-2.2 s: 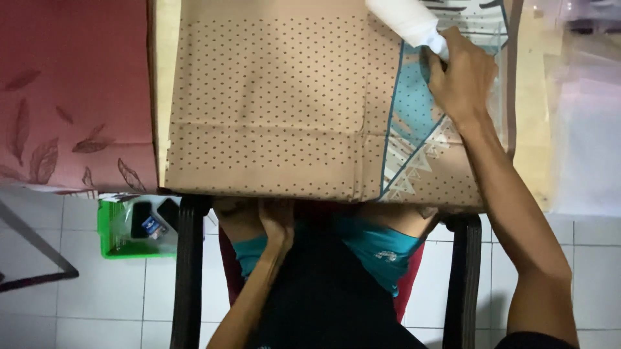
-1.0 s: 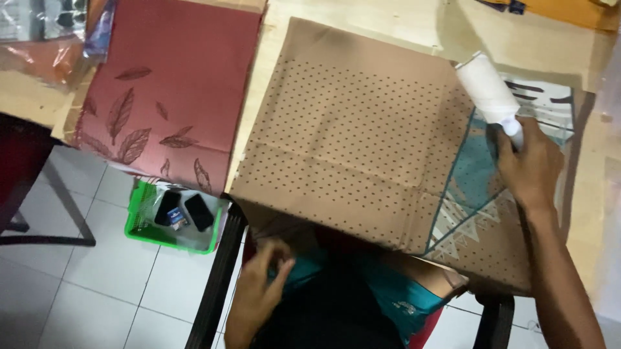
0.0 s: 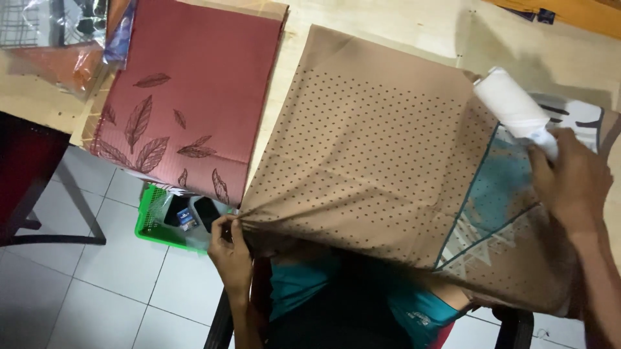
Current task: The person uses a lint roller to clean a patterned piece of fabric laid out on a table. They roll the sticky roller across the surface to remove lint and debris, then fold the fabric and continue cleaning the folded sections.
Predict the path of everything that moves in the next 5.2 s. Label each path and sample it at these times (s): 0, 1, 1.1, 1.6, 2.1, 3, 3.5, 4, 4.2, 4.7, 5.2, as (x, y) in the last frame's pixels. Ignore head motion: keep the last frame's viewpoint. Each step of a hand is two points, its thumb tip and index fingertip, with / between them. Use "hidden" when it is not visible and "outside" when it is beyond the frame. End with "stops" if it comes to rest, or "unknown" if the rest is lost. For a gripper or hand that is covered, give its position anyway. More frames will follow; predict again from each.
white lint roller: (515, 109) (572, 78) (566, 75) (561, 77) (572, 63) (342, 46) (310, 114) (333, 14) (314, 116) (339, 50) (341, 123)
left hand: (238, 221)/(240, 218) (238, 218)/(237, 212) (243, 219)/(226, 206) (245, 218)/(247, 207) (236, 222)/(224, 217) (333, 200)/(287, 153) (342, 204)/(309, 152) (335, 201)/(306, 155) (312, 195)/(289, 160) (318, 205)/(294, 164) (322, 203)/(292, 161)
right hand: (533, 148)/(551, 132) (581, 116)/(603, 92) (577, 112)/(596, 92) (584, 110)/(599, 93) (571, 104)/(597, 87) (370, 64)/(373, 56) (350, 134)/(349, 121) (367, 51)/(366, 57) (357, 155)/(353, 121) (371, 70)/(367, 65) (389, 148)/(376, 138)

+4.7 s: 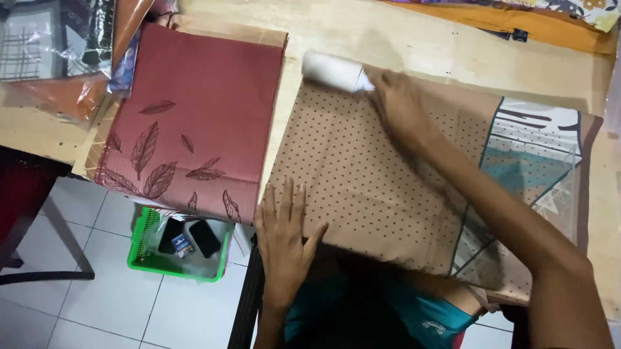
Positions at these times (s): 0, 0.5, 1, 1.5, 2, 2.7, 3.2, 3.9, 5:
white lint roller: (338, 74) (345, 141) (370, 79) (369, 113) (381, 86) (382, 171) (423, 70) (427, 105) (457, 88)
left hand: (327, 222)/(302, 183) (332, 219)/(302, 180) (344, 219)/(301, 176) (344, 217)/(302, 175) (343, 219)/(304, 175) (377, 237)/(337, 172) (372, 239)/(338, 176) (407, 304)/(443, 257) (410, 326)/(441, 263)
right hand: (369, 91)/(364, 87) (393, 163)/(379, 154) (402, 97)/(397, 92) (412, 138)/(403, 116) (411, 106)/(407, 89) (423, 185)/(423, 173) (453, 101)/(450, 86) (461, 128)/(456, 106) (490, 110)/(490, 94)

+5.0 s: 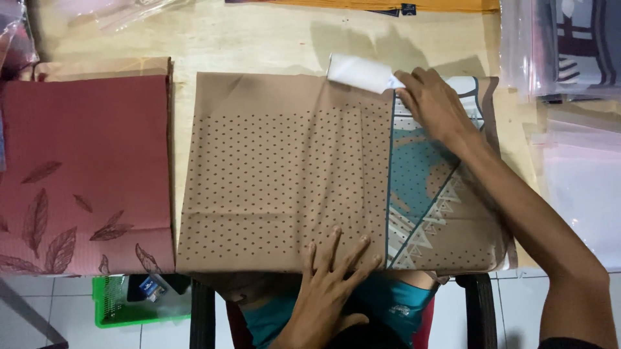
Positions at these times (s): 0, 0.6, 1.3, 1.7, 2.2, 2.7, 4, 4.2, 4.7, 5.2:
white lint roller: (364, 75) (391, 136) (385, 183) (354, 195) (421, 179) (491, 185) (448, 200) (511, 196) (365, 176) (494, 154)
left hand: (371, 323)/(383, 255) (366, 225)/(339, 170) (350, 220)/(361, 124) (338, 224)/(356, 134) (337, 228)/(354, 137) (335, 227)/(353, 135) (337, 224)/(355, 133) (337, 224)/(355, 134) (339, 231)/(356, 135) (335, 227)/(354, 136)
right hand: (398, 90)/(395, 74) (405, 168)/(424, 145) (398, 242)/(404, 220) (361, 254)/(356, 235) (420, 228)/(410, 216) (459, 234)/(452, 231) (446, 248)/(441, 237) (497, 238)/(494, 228) (378, 223)/(370, 212) (477, 195)/(473, 188)

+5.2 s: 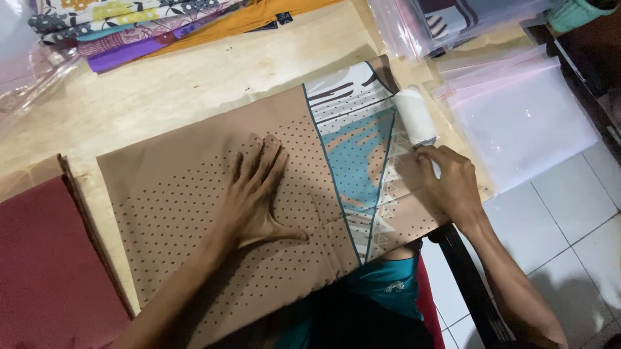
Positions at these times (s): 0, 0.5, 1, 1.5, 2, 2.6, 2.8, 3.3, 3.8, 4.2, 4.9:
white lint roller: (417, 119) (308, 138) (414, 76) (294, 121) (387, 67) (331, 88) (379, 63) (310, 122) (396, 73) (326, 101) (369, 74)
left hand: (307, 246)/(288, 154) (308, 244)/(291, 153) (308, 244)/(286, 151) (245, 168)/(221, 118) stops
right hand: (419, 160)/(413, 155) (336, 177)/(324, 172) (414, 121)/(405, 119) (321, 159)/(310, 153) (392, 102)/(384, 103) (349, 126)/(340, 125) (385, 98)/(378, 99) (339, 157)/(328, 154) (399, 107)/(393, 105) (350, 143)/(339, 140) (377, 118)/(369, 116)

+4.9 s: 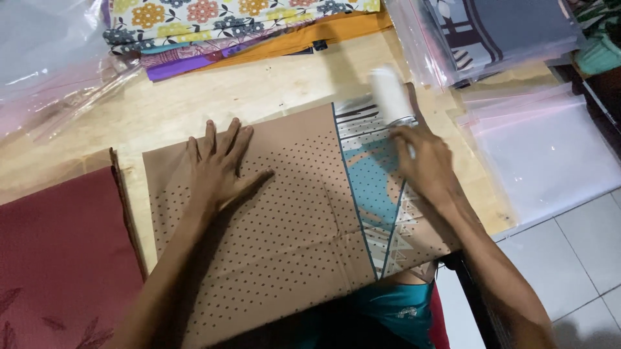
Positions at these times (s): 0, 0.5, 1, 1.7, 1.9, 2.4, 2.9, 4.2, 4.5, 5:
white lint roller: (393, 100) (411, 96) (376, 97) (317, 122) (377, 98) (439, 94) (342, 172) (465, 158) (364, 218) (456, 173)
left hand: (270, 176)/(251, 127) (269, 175)/(252, 127) (271, 173)/(252, 126) (273, 173)/(251, 127) (271, 173)/(252, 126) (269, 169)/(253, 123) (317, 220)/(305, 154) (315, 219)/(303, 155) stops
right hand: (398, 142)/(390, 139) (416, 129)/(410, 125) (380, 148)/(365, 140) (334, 164)/(326, 163) (384, 136)/(376, 137) (438, 142)/(433, 132) (363, 210)/(363, 197) (465, 198)/(475, 193) (394, 257)/(393, 240) (462, 212)/(471, 205)

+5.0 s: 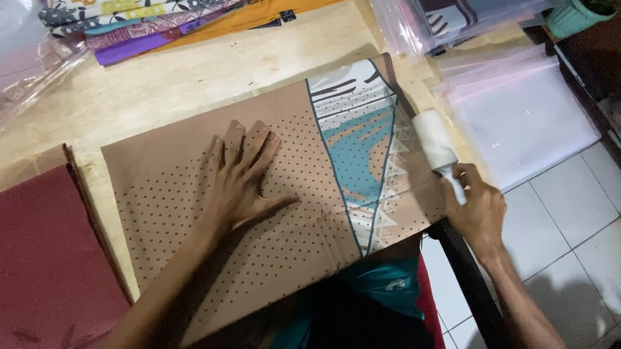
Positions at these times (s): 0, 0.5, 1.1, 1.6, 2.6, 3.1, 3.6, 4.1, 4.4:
white lint roller: (438, 144) (307, 195) (351, 153) (319, 186) (435, 139) (323, 146) (348, 106) (379, 89) (275, 173)
left hand: (295, 203)/(278, 137) (267, 170)/(245, 125) (271, 174)/(250, 135) (274, 177)/(251, 132) (275, 184)/(249, 132) (279, 182)/(252, 135) (280, 183)/(252, 134) (271, 167)/(253, 121) (287, 278)/(296, 232)
right hand: (445, 183)/(453, 175) (337, 239)/(332, 221) (363, 203)/(362, 196) (346, 235)/(342, 221) (437, 178)/(428, 166) (352, 191)/(338, 182) (360, 148)/(353, 144) (393, 136)/(386, 131) (324, 193)/(317, 173)

